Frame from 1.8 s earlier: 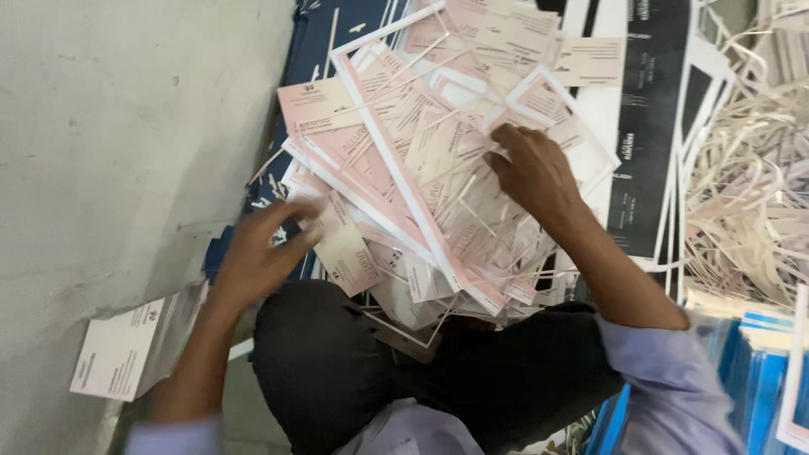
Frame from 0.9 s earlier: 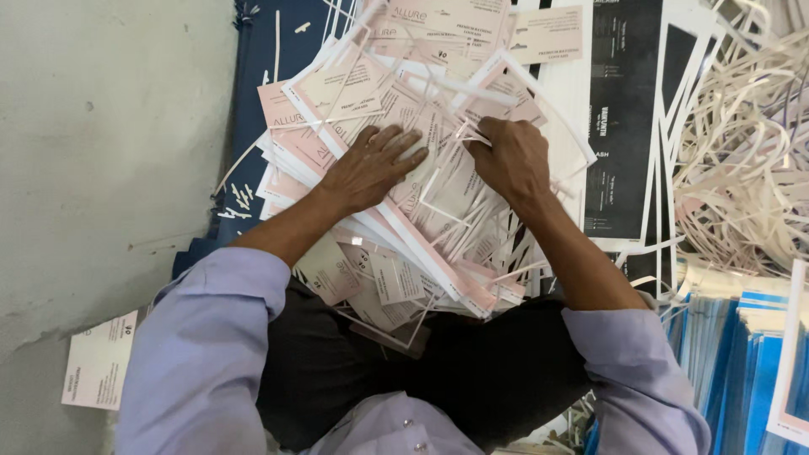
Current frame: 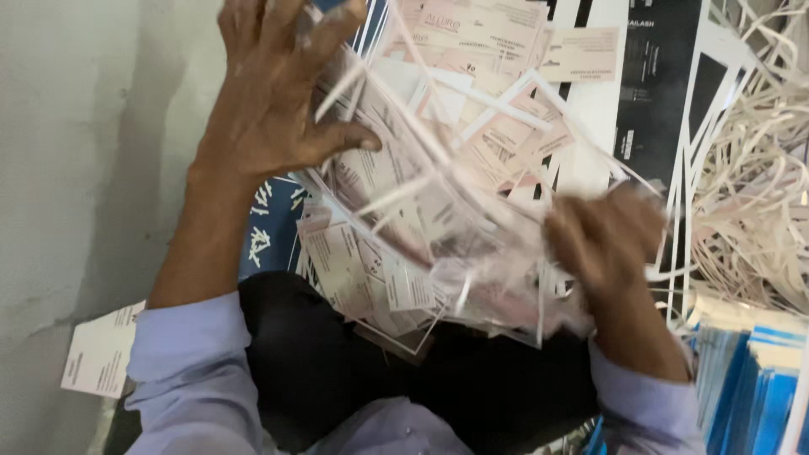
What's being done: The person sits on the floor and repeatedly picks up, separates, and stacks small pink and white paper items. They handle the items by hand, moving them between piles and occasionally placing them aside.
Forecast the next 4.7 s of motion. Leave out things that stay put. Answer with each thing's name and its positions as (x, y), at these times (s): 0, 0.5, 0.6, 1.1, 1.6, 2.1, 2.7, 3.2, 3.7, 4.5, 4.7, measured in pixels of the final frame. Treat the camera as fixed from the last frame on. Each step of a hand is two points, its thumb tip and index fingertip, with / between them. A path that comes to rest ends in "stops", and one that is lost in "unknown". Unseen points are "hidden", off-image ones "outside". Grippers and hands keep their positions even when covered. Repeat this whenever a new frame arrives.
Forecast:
bunch of pink and white paper trim frames: (449, 209) (445, 233) (442, 225) (465, 209) (466, 204) (467, 223) (757, 322) hidden hidden hidden hidden
left hand: (374, 132)/(356, 16) (345, 137)/(351, 69) (360, 151)/(366, 74) (395, 120)/(385, 124) (435, 96)/(427, 113) (406, 124)/(422, 84) (417, 238)/(447, 195) (426, 195)/(433, 178) (403, 203)/(396, 123) (404, 173)/(408, 124) (406, 162)/(407, 133)
right hand: (564, 158)/(563, 178) (517, 171)/(532, 182) (552, 172)/(560, 173) (569, 150)/(574, 141) (501, 191)/(519, 147) (552, 177)/(555, 180) outside outside (789, 375)/outside (430, 191)/(421, 151) (428, 195)/(451, 143)

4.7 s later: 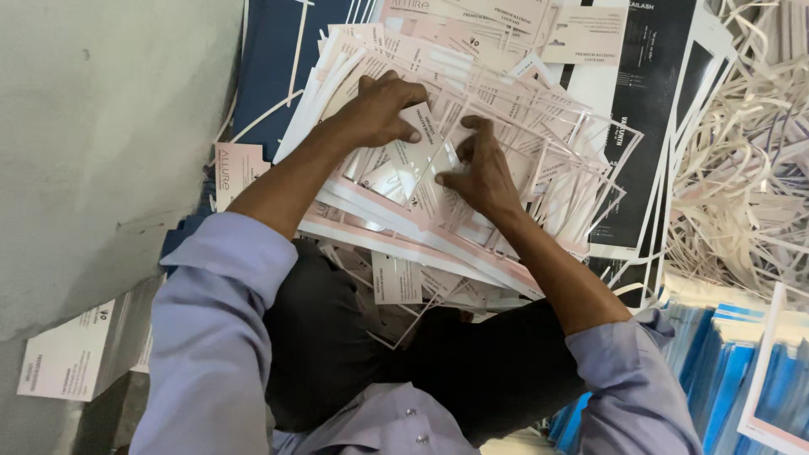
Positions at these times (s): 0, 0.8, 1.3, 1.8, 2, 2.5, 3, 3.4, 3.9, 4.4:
bundle of pink cards: (425, 152) (465, 167) (485, 185) (494, 163) (487, 158) (711, 114) (616, 153) (541, 135) (534, 145) (477, 157)
left hand: (417, 144)/(418, 113) (444, 126)/(453, 99) (432, 155)/(442, 125) (449, 205)/(474, 127) (434, 177)/(453, 134) (427, 136)/(427, 136) (438, 155)/(442, 133) (462, 143)/(451, 124) (478, 152)/(470, 128) (416, 152)/(435, 134)
right hand: (441, 180)/(466, 126) (476, 175)/(528, 94) (495, 194)/(505, 169) (469, 198)/(473, 170) (477, 196)/(479, 182) (759, 167)/(762, 134) (621, 167)/(640, 143) (535, 146)/(549, 131) (590, 115)/(636, 92) (516, 168)/(529, 150)

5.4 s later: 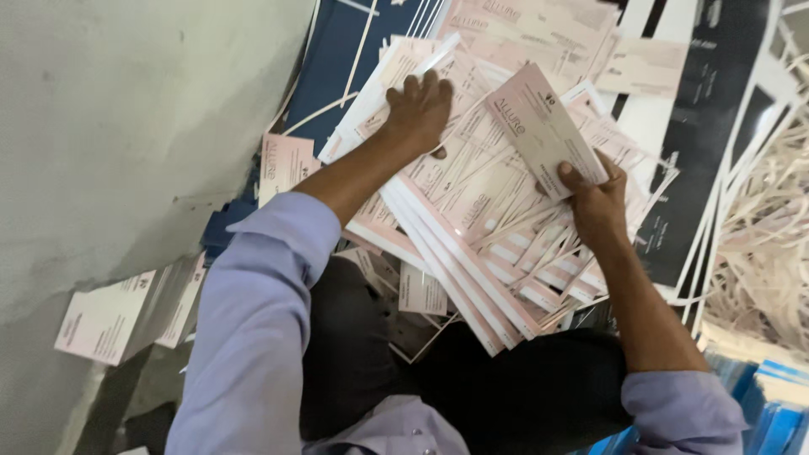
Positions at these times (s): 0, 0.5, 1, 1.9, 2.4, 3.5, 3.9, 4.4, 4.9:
bundle of pink cards: (544, 130) (530, 141) (535, 140) (475, 149) (478, 155) (467, 110) (481, 107) (441, 124) (456, 147)
left hand: (433, 155)/(438, 91) (419, 132)/(445, 84) (285, 10)/(292, 18) (483, 187)/(491, 175) (418, 148)/(424, 140) (417, 117)/(412, 99) (418, 101)/(415, 76) (387, 116)/(382, 88) (416, 147)/(409, 131)
right hand: (563, 165)/(562, 149) (549, 173)/(547, 167) (553, 166)/(551, 157) (497, 193)/(490, 164) (510, 176)/(516, 164) outside (566, 96)/(552, 98) (470, 144)/(481, 127) (494, 157)/(497, 124)

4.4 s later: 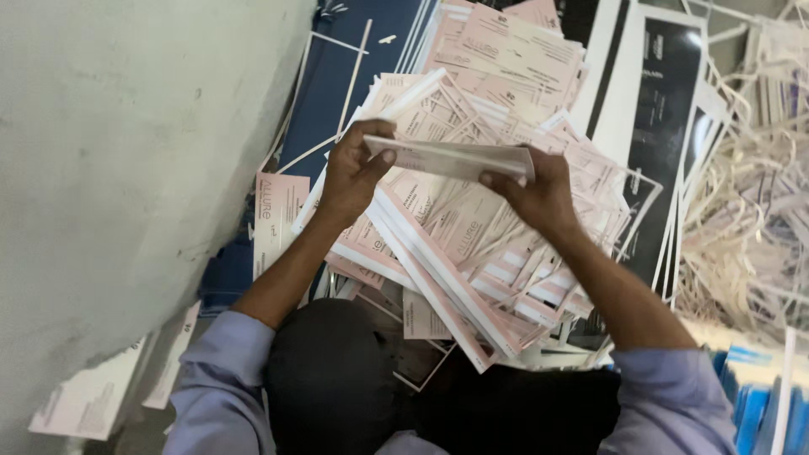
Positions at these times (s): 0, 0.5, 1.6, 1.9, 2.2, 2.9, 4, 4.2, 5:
bundle of pink cards: (447, 159) (460, 179) (209, 359) (106, 355) (111, 329) (116, 399) stops
bunch of pink and white paper trim frames: (461, 227) (461, 227) (461, 227) (461, 227) (461, 227) (461, 227) (495, 226) (503, 227) (523, 216)
left hand: (398, 156)/(393, 129) (424, 182)/(417, 167) (179, 414)/(151, 418) (63, 427)/(15, 454) (64, 398)/(47, 410) (405, 173)/(385, 131) (398, 154)/(390, 138) (397, 146)/(397, 128) (453, 133)/(441, 118)
right hand: (481, 180)/(488, 162) (500, 188)/(501, 158) (470, 243)/(474, 203) (454, 233)/(457, 204) (457, 214)/(464, 189) (487, 177)/(512, 126) (529, 171)/(546, 167) (539, 165)/(548, 165) (518, 196)/(503, 168)

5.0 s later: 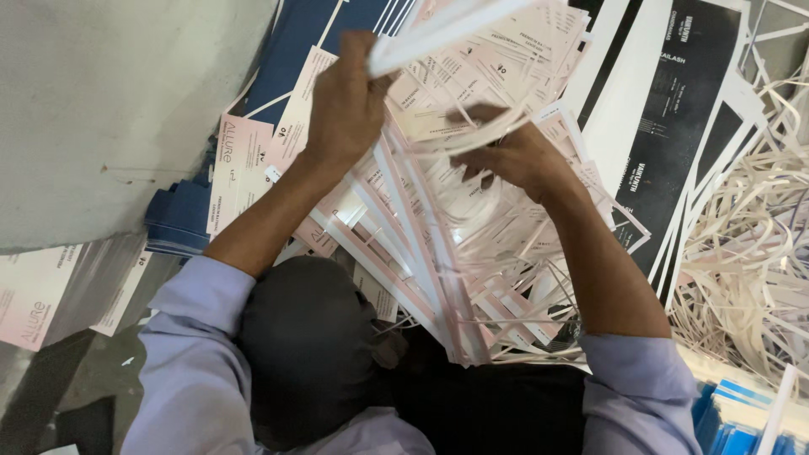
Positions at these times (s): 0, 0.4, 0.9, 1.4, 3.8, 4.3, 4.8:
bunch of pink and white paper trim frames: (455, 164) (440, 169) (460, 172) (528, 157) hidden hidden hidden
pink card with white back: hidden hidden hidden hidden (485, 164) (475, 166) (401, 63)
left hand: (393, 66)/(375, 42) (377, 120)/(382, 89) (380, 89)/(370, 76) (493, 37)/outside (413, 164)/(432, 103) (429, 176)/(468, 115) (376, 62)/(385, 62)
right hand: (465, 150)/(455, 120) (473, 138)/(464, 145) (539, 91)/(523, 96) (504, 167)/(518, 89) unknown

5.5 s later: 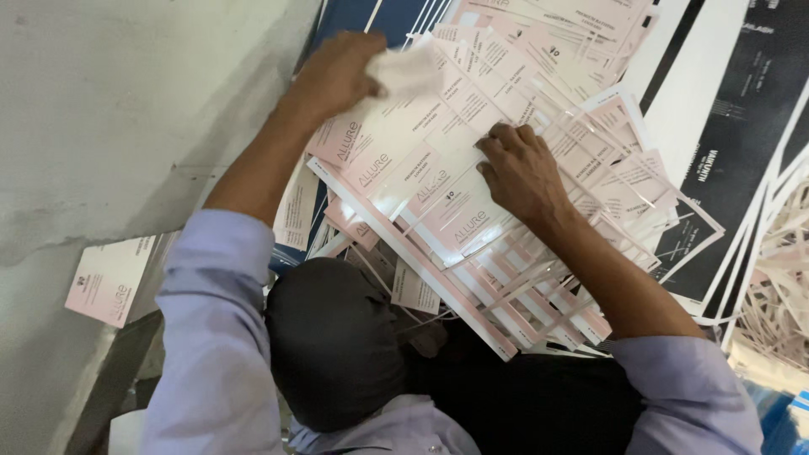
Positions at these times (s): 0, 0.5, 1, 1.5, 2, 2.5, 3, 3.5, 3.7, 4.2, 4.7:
pink card with white back: (398, 72) (356, 64) stops
pink die-cut card sheets: (436, 183) (436, 183) (436, 183) (456, 187) (457, 187) (446, 178) (447, 207) (456, 189) (454, 188) (439, 200) (433, 194)
small bunch of pink cards: hidden hidden hidden hidden hidden hidden (487, 95) (547, 94) (591, 46) (515, 73) (545, 19)
left hand: (383, 103)/(383, 54) (414, 171)/(385, 106) (399, 143)/(379, 75) (412, 134)/(403, 61) (421, 128)/(424, 97) (404, 125)/(413, 56) (400, 140)/(416, 119) (405, 111)/(403, 60) (397, 116)/(400, 73) (407, 125)/(413, 88) (397, 125)/(404, 94)
right hand: (483, 167)/(483, 145) (461, 154)/(461, 147) (459, 126)/(484, 72) (485, 136)/(485, 101) (485, 147)/(484, 110) (484, 142)/(489, 119) (530, 81)/(525, 72) (596, 50)/(596, 41) (653, 29)/(654, 22) (569, 61)/(578, 36) (597, 42)/(606, 46)

